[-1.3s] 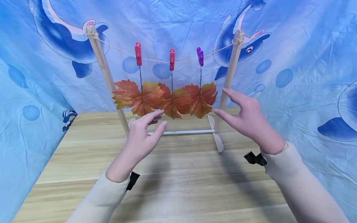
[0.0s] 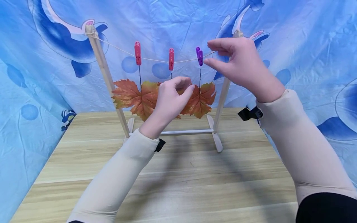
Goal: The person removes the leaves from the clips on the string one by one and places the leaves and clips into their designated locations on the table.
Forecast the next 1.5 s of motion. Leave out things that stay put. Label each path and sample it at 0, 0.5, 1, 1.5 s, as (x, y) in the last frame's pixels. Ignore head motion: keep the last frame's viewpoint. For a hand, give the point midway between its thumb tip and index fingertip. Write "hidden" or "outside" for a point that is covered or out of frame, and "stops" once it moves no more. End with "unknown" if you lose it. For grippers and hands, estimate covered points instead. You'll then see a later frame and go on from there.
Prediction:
left hand: (191, 82) (197, 75) (200, 75) (200, 76)
right hand: (203, 52) (196, 47) (192, 47) (193, 53)

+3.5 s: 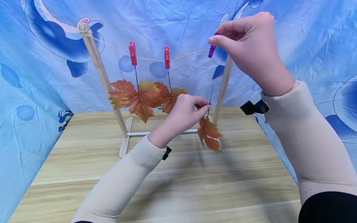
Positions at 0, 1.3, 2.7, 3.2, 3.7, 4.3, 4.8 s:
purple clothespin: (213, 48) (210, 98) (198, 133) (198, 137) (198, 140) (198, 142) (197, 144)
orange maple leaf: (209, 133) (179, 170) (146, 184) (144, 186) stops
left hand: (208, 107) (181, 140) (148, 152) (141, 156) (139, 158) stops
right hand: (210, 36) (204, 101) (195, 134) (197, 139) (197, 141) (197, 145) (197, 147)

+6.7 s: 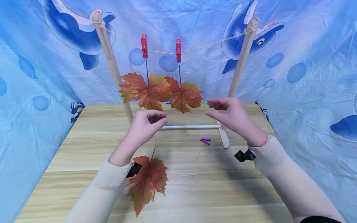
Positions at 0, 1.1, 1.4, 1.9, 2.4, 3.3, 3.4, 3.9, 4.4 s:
red clothespin: (178, 50) (178, 50) (178, 50) (178, 50) (179, 51) (180, 56) (179, 56) (181, 46) (185, 39)
orange maple leaf: (184, 95) (184, 95) (184, 95) (184, 95) (187, 94) (188, 99) (188, 99) (191, 105) (194, 117)
left hand: (164, 118) (171, 86) (172, 82) (174, 75) (177, 73) (181, 77) (181, 78) (183, 85) (188, 97)
right hand: (203, 107) (190, 68) (186, 57) (178, 43) (172, 39) (170, 48) (170, 48) (173, 34) (181, 25)

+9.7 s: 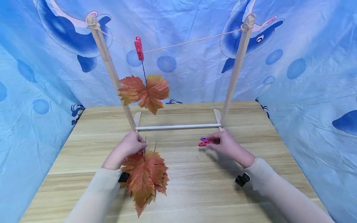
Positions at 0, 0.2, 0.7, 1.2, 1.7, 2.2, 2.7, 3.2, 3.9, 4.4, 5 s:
red clothespin: (204, 144) (205, 145) (205, 148) stops
left hand: (142, 148) (142, 149) (142, 152) (143, 155) (143, 155) (144, 147) (147, 134) (145, 122) (144, 108) (140, 95) (136, 81)
right hand: (205, 144) (206, 146) (206, 149) (206, 152) (206, 152) (206, 146) (203, 136) (197, 120) (185, 98) (174, 83) (161, 65)

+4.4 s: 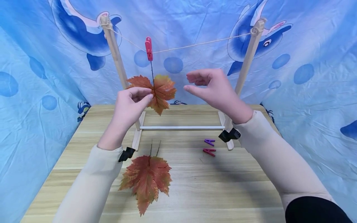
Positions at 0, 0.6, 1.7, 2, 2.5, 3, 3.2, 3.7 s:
red clothespin: (149, 49) (149, 49) (149, 49) (148, 49) (149, 48) (150, 50) (151, 49) (154, 40)
left hand: (148, 93) (144, 80) (144, 63) (147, 65) (151, 67) (150, 69) (151, 69) (153, 73)
right hand: (182, 82) (170, 64) (148, 38) (141, 41) (138, 47) (138, 46) (140, 42) (144, 28)

